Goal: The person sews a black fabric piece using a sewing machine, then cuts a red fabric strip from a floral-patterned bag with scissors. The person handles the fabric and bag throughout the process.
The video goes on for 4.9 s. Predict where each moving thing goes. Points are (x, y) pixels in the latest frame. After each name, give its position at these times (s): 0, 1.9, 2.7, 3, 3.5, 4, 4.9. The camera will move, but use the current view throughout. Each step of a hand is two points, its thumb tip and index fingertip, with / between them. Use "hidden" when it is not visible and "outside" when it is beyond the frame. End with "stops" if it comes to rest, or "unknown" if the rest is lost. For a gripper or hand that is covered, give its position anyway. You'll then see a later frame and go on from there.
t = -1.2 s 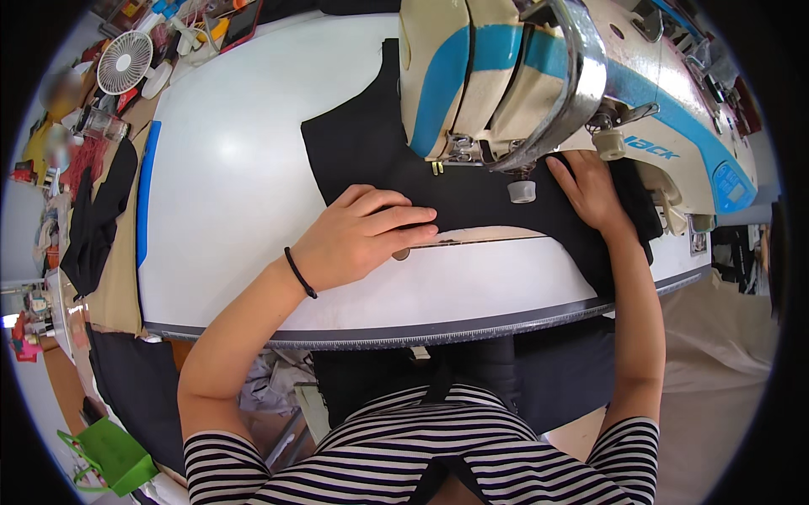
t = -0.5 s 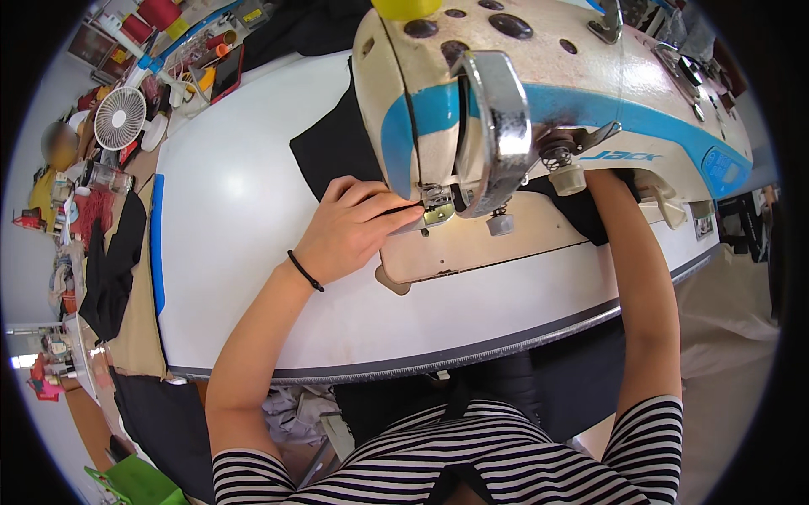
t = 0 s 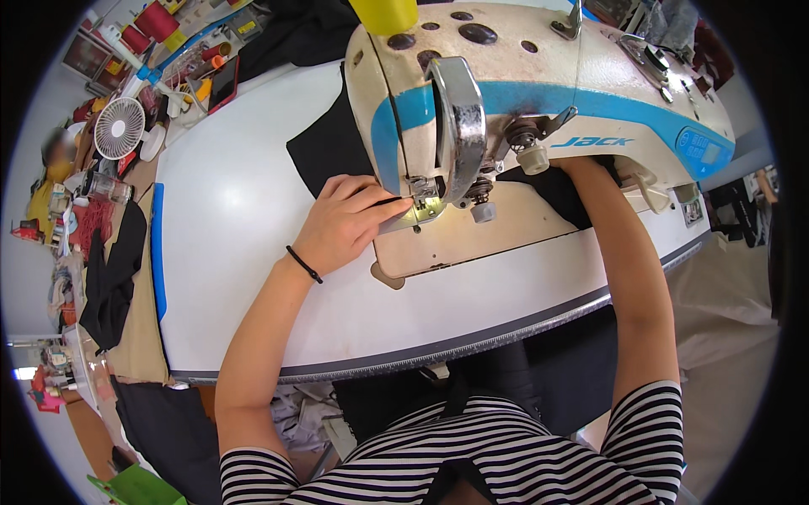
black fabric piece: (344, 149) (573, 256) stops
floral fabric bag with red trim: hidden outside outside outside outside hidden (554, 470)
left hand: (375, 218)/(408, 201) (439, 318)/(478, 320) (440, 291)/(482, 295) (439, 290)/(480, 296) unknown
right hand: (518, 126)/(518, 111) (533, 334)/(531, 321) outside outside outside unknown

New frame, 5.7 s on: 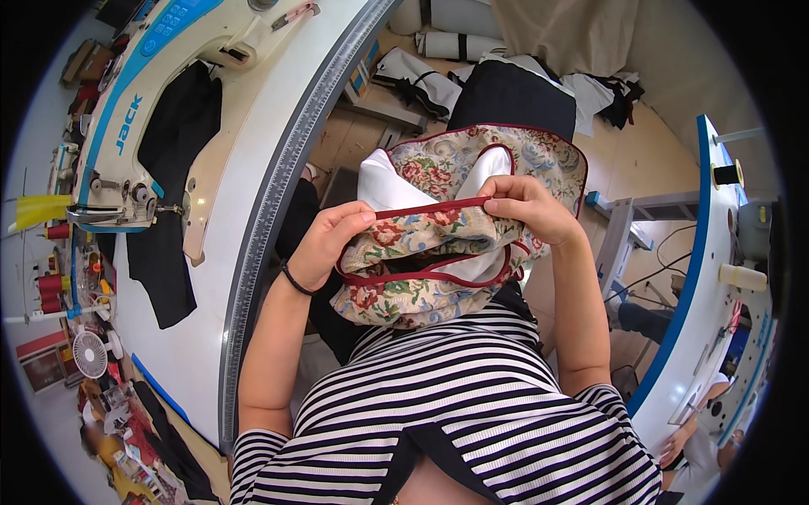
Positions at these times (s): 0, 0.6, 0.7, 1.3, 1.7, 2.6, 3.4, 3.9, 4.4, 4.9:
floral fabric bag with red trim: (449, 234) (462, 230) (463, 229) (463, 224) (457, 227) (452, 222) (426, 212) (439, 207) (439, 207) (450, 206)
small thread scissors: (293, 15) (293, 15) (293, 15) (293, 15) (293, 15) (293, 15) (293, 15) (297, 16) (290, 23) (498, 91)
left hand: (369, 216)/(379, 230) (419, 208)/(426, 212) (410, 203)/(419, 209) (404, 191)/(412, 195) (397, 190)/(410, 193) (413, 180)/(422, 179) (414, 204)/(425, 204) (405, 202)/(414, 202) (402, 199)/(411, 201) (421, 178)/(429, 184)
right hand: (485, 206)/(480, 207) (493, 207)/(483, 205) (493, 207)/(481, 201) (493, 186)/(480, 172) (494, 174)/(485, 177) (459, 204)/(441, 185) (329, 27)/(323, 11) (312, 16)/(312, 7) (303, 18)/(307, 9) (506, 116)/(490, 118)

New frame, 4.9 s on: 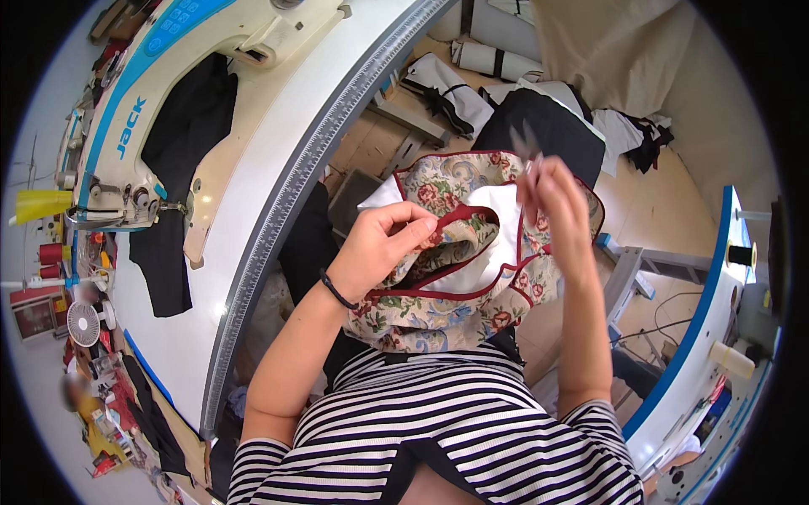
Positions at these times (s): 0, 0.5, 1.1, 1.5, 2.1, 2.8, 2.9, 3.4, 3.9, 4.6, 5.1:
small thread scissors: (528, 151) (479, 250) (479, 249) (478, 250) (476, 255) (497, 253) (498, 254) (498, 244) (525, 279) (501, 226) (511, 216)
right hand: (531, 172)/(514, 169) (468, 270)/(481, 235) (468, 268)/(479, 235) (470, 268)/(479, 237) (467, 265)/(476, 241) (472, 243)/(473, 228) (475, 245)/(477, 232) (468, 247)/(478, 226) (498, 265)/(501, 270) (478, 230)/(481, 204) (499, 223)/(487, 214)

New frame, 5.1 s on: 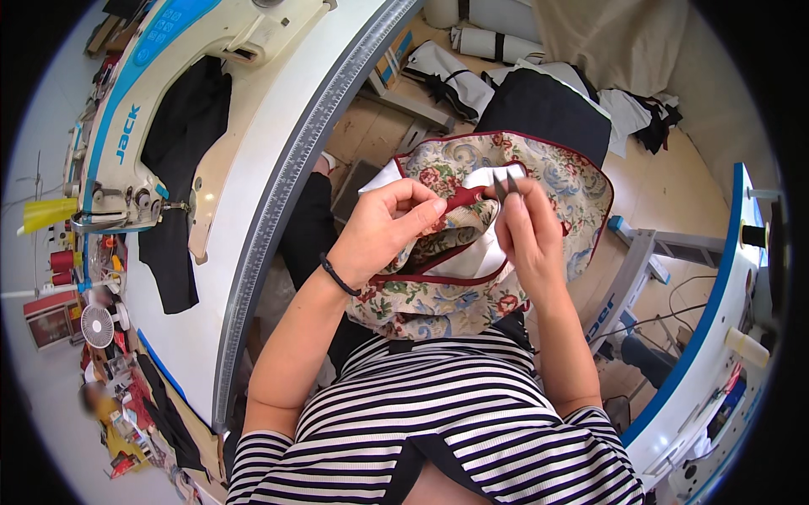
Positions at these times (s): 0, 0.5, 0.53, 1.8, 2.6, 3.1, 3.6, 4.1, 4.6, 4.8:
small thread scissors: (507, 192) (476, 228) (476, 229) (474, 235) (491, 198) (491, 245) (487, 249) (490, 236) (536, 190) (570, 190)
left hand: (441, 205)/(442, 210) (444, 205)/(446, 213) (444, 206)/(446, 213) (451, 208)/(456, 219) (441, 224)/(448, 213) (447, 248)/(459, 250) (453, 249)/(453, 245) (455, 251)/(451, 244) (454, 258)/(455, 251) (456, 260)/(457, 254)
right hand: (498, 202)/(486, 193) (477, 239)/(472, 224) (476, 239)/(472, 224) (470, 242)/(472, 225) (467, 222)/(469, 192) (461, 246)/(477, 236) (465, 251)/(478, 238) (467, 253)/(484, 240) (525, 206)/(516, 221) (668, 172)/(643, 179)

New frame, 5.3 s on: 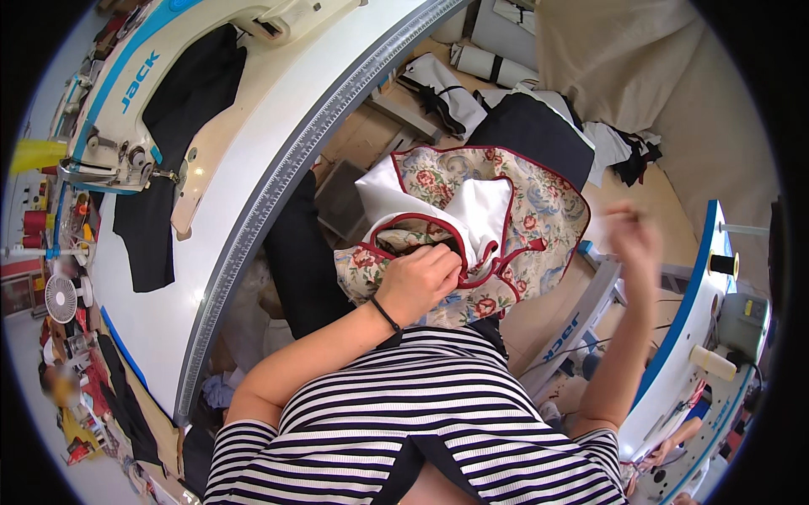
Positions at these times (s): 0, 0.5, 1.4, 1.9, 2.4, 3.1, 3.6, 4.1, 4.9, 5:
small thread scissors: (624, 217) (526, 224) (486, 269) (526, 205) (522, 206) (514, 227) (508, 235) (504, 232) (466, 234) (462, 234)
left hand: (454, 269)/(453, 266) (458, 277)/(457, 272) (454, 277)/(455, 268) (424, 221)/(429, 230) (415, 215)/(423, 230) (417, 216)/(425, 213) (462, 238)/(460, 227) (443, 210)/(436, 210) (443, 201)/(438, 199) (442, 202)/(436, 199)
right hand: (626, 222)/(617, 214) (500, 233)/(494, 237) (469, 265)/(480, 238) (510, 204)/(497, 214) (505, 206)/(492, 219) (481, 237)/(475, 229) (474, 243)/(466, 234) (470, 240)/(464, 235) (482, 233)/(456, 257) (478, 232)/(452, 256)

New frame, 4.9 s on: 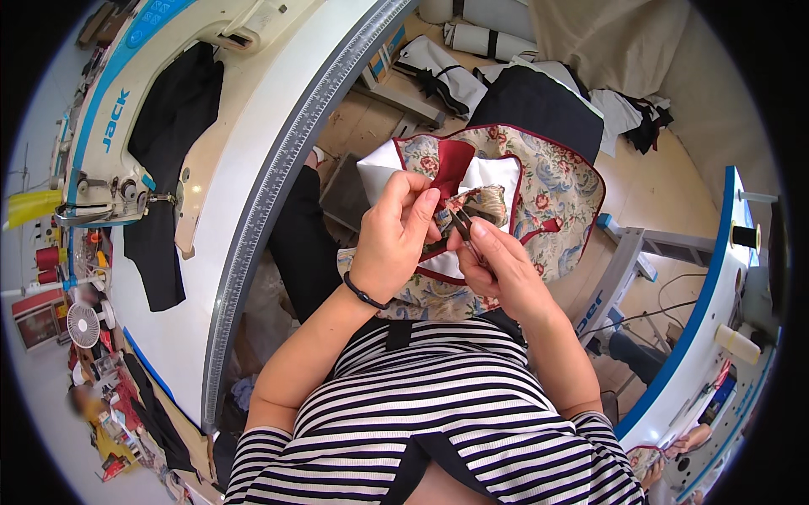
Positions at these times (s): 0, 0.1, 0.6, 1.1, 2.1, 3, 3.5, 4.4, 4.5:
floral fabric bag with red trim: (474, 215) (474, 213) (479, 212) (480, 214) (446, 228) (465, 218) (473, 210) stops
small thread scissors: (463, 226) (459, 226) (457, 226) (457, 229) (474, 211) (488, 219) (456, 221) stops
left hand: (434, 193)/(431, 191) (433, 195)/(428, 192) (435, 201)/(432, 196) (431, 202)/(429, 197) (427, 209)/(415, 201) (425, 197)/(435, 201) (429, 202)/(439, 197) stops
right hand: (479, 224)/(455, 251) (475, 223)/(451, 250) (471, 222)/(449, 246) (467, 223)/(450, 247) (453, 223)/(466, 211) (504, 214)/(468, 238) (472, 218)/(442, 251) stops

